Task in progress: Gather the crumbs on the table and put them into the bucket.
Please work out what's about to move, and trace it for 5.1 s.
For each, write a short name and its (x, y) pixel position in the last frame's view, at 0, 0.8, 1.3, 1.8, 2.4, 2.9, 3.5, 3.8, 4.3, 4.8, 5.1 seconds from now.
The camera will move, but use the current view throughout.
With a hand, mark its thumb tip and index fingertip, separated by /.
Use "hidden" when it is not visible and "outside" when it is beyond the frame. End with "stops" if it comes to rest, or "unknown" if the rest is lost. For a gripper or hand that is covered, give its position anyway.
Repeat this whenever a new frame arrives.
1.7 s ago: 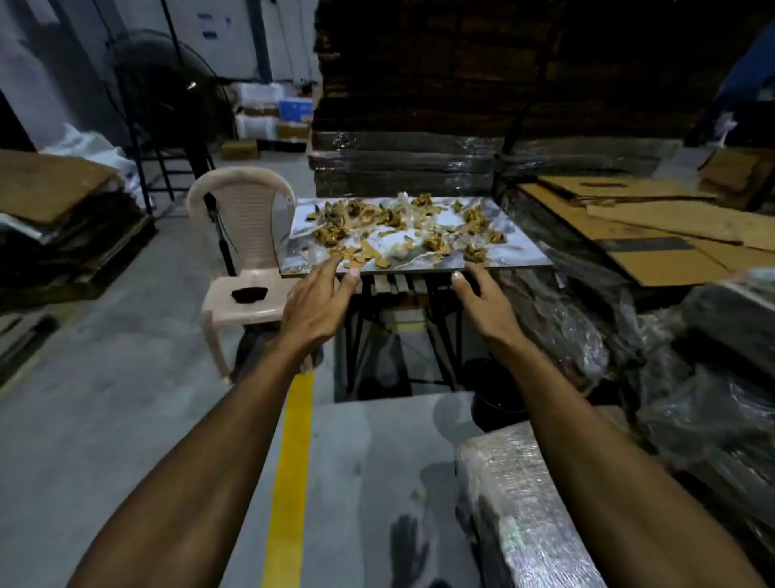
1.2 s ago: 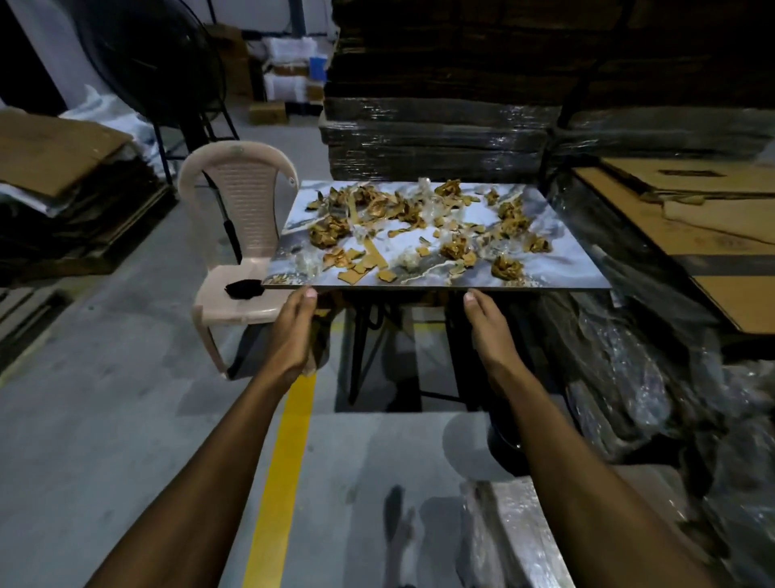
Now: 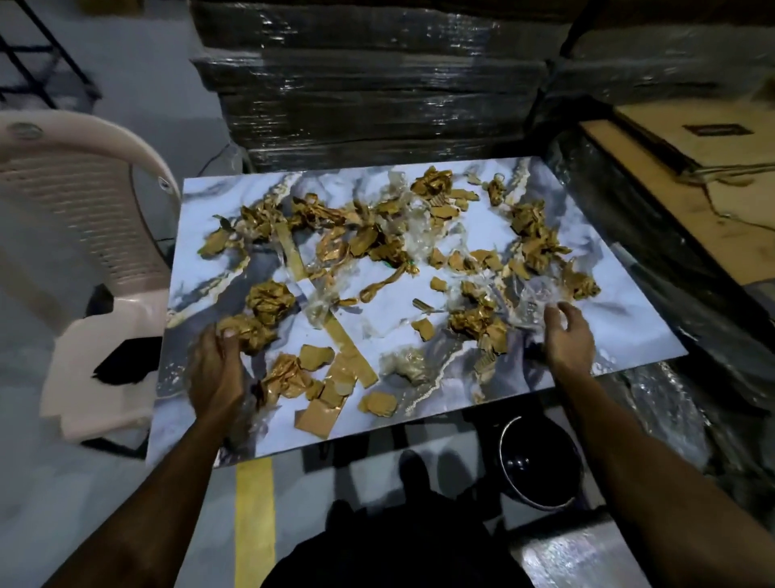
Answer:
pile of cardboard and plastic scraps: (387, 285) (389, 261) (387, 272) (382, 264) (384, 253) (388, 249) (384, 253) (387, 256) (388, 258) (404, 266) (403, 279)
left hand: (223, 328)/(212, 326) (303, 293)/(296, 288) (353, 383)/(319, 335) (360, 359)/(331, 318) (326, 286)/(311, 288) (315, 291)/(297, 283) (281, 204)/(249, 198) (270, 190)/(243, 205) (342, 202)/(324, 204) (354, 212)/(340, 187) (381, 184)/(357, 180)
right hand: (550, 305)/(556, 305) (446, 281)/(448, 275) (465, 359)/(481, 336) (412, 343)/(418, 312) (372, 365)/(358, 348) (402, 328)/(399, 324) (449, 201)/(450, 195) (467, 162)/(484, 153) (417, 182)/(411, 185) (424, 187)/(417, 175) (392, 166)/(391, 176)

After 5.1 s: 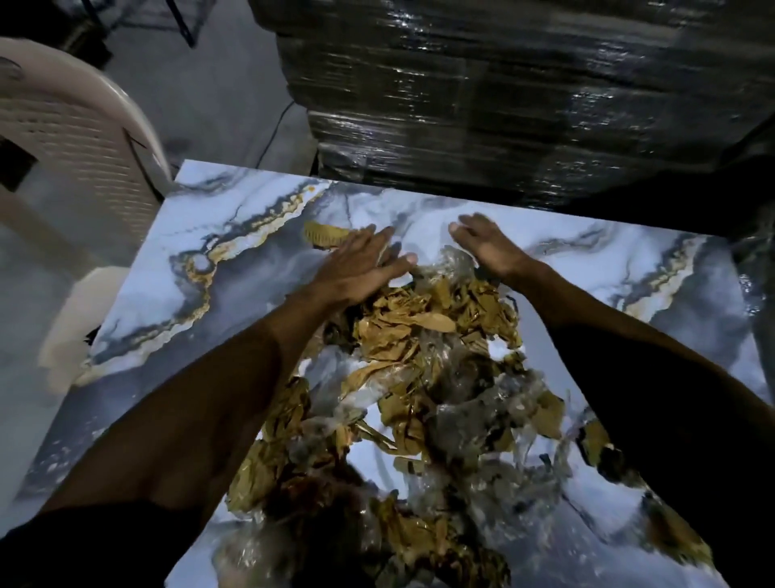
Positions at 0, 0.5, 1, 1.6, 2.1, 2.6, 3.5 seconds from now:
pile of cardboard and plastic scraps: (400, 406) (397, 437) (408, 437) (417, 461) (381, 454) (356, 493) (367, 467)
left hand: (413, 257)/(391, 226) (413, 299)/(411, 272) (440, 322)/(436, 303) (426, 332)/(417, 305) (290, 366)/(291, 328) (186, 528)/(167, 456) (261, 509)/(227, 444)
right hand: (447, 223)/(449, 227) (492, 281)/(482, 276) (627, 343)/(636, 343) (708, 460)/(696, 440) (579, 439)/(590, 423) (569, 549)/(583, 510) (563, 488)/(610, 445)

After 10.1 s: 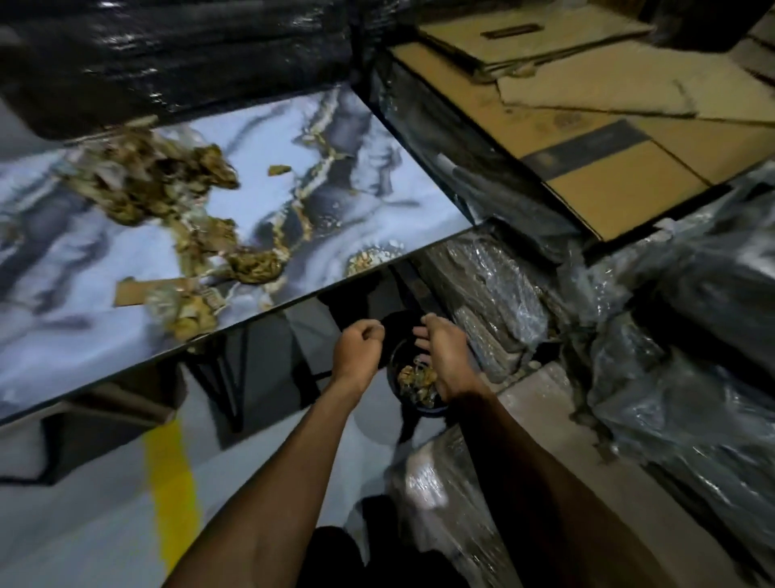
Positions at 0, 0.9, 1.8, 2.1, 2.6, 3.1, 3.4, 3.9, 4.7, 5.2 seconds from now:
pile of cardboard and plastic scraps: (170, 212) (127, 193) (117, 158) (116, 152) (95, 140) (141, 186) (138, 181) (151, 196) (160, 209) (147, 198)
left hand: (377, 326)/(386, 328) (189, 313)/(172, 287) (214, 298)/(213, 291) (184, 282)/(182, 264) (69, 144)/(70, 154) (135, 165)/(116, 153) (125, 168)/(117, 162) (100, 161)/(105, 181) (74, 202)/(86, 227) (74, 178)/(70, 199)
right hand: (425, 320)/(413, 324) (243, 274)/(267, 251) (184, 238)/(187, 206) (178, 214)/(188, 194) (113, 114)/(119, 112) (135, 161)/(132, 152) (146, 180)/(141, 173) (105, 156)/(125, 170) (206, 143)/(237, 175) (200, 144)/(205, 143)

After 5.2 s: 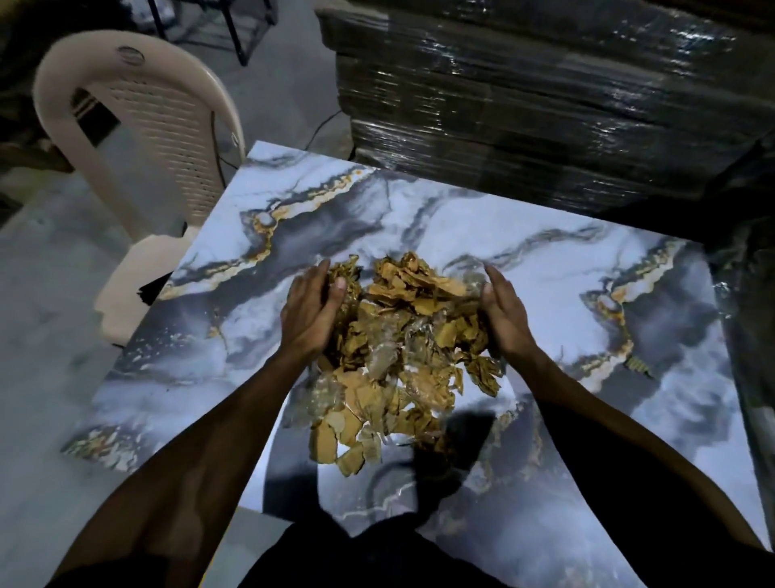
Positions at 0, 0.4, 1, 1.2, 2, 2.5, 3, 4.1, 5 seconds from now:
pile of cardboard and plastic scraps: (394, 352) (396, 347) (397, 377) (402, 381) (386, 361) (396, 416) (402, 436) stops
handful of brown cardboard and tape scraps: hidden hidden (391, 250) (394, 237) (398, 294) (395, 290) (396, 265) (609, 403) outside
left hand: (340, 278)/(323, 258) (380, 267)/(363, 243) (404, 249)/(396, 246) (407, 233)/(405, 226) (348, 294)/(341, 280) (382, 271)/(368, 266) (399, 238)/(390, 240) (637, 416)/(627, 392) outside
right hand: (487, 281)/(488, 262) (433, 269)/(427, 254) (397, 252)/(407, 238) (401, 241)/(410, 226) (441, 292)/(438, 274) (404, 278)/(415, 261) (401, 252)/(406, 231) (633, 423)/(685, 368) outside

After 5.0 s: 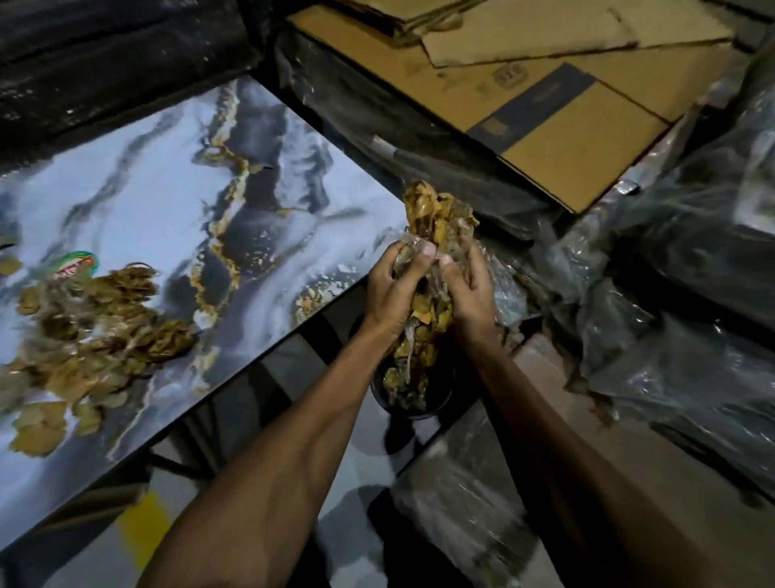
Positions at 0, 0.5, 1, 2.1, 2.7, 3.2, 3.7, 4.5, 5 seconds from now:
pile of cardboard and plastic scraps: (85, 346) (85, 346) (85, 346) (85, 346) (85, 346) (50, 338) (20, 323) (35, 320) (15, 309)
handful of brown cardboard and tape scraps: (432, 261) (427, 327) (413, 361) (404, 375) (404, 375) (404, 375) (404, 375) hidden hidden
left hand: (433, 247)/(431, 243) (428, 320)/(425, 314) (414, 354)/(405, 346) (372, 335)/(378, 334) (105, 357)/(110, 342) outside (37, 414)/outside (95, 370)/(20, 389) outside
right hand: (442, 258)/(449, 235) (432, 326)/(437, 311) (421, 352)/(423, 342) (422, 330)/(410, 328) (252, 304)/(256, 288) (80, 329)/(128, 307) (76, 256)/(108, 247) outside (8, 244)/(18, 256)

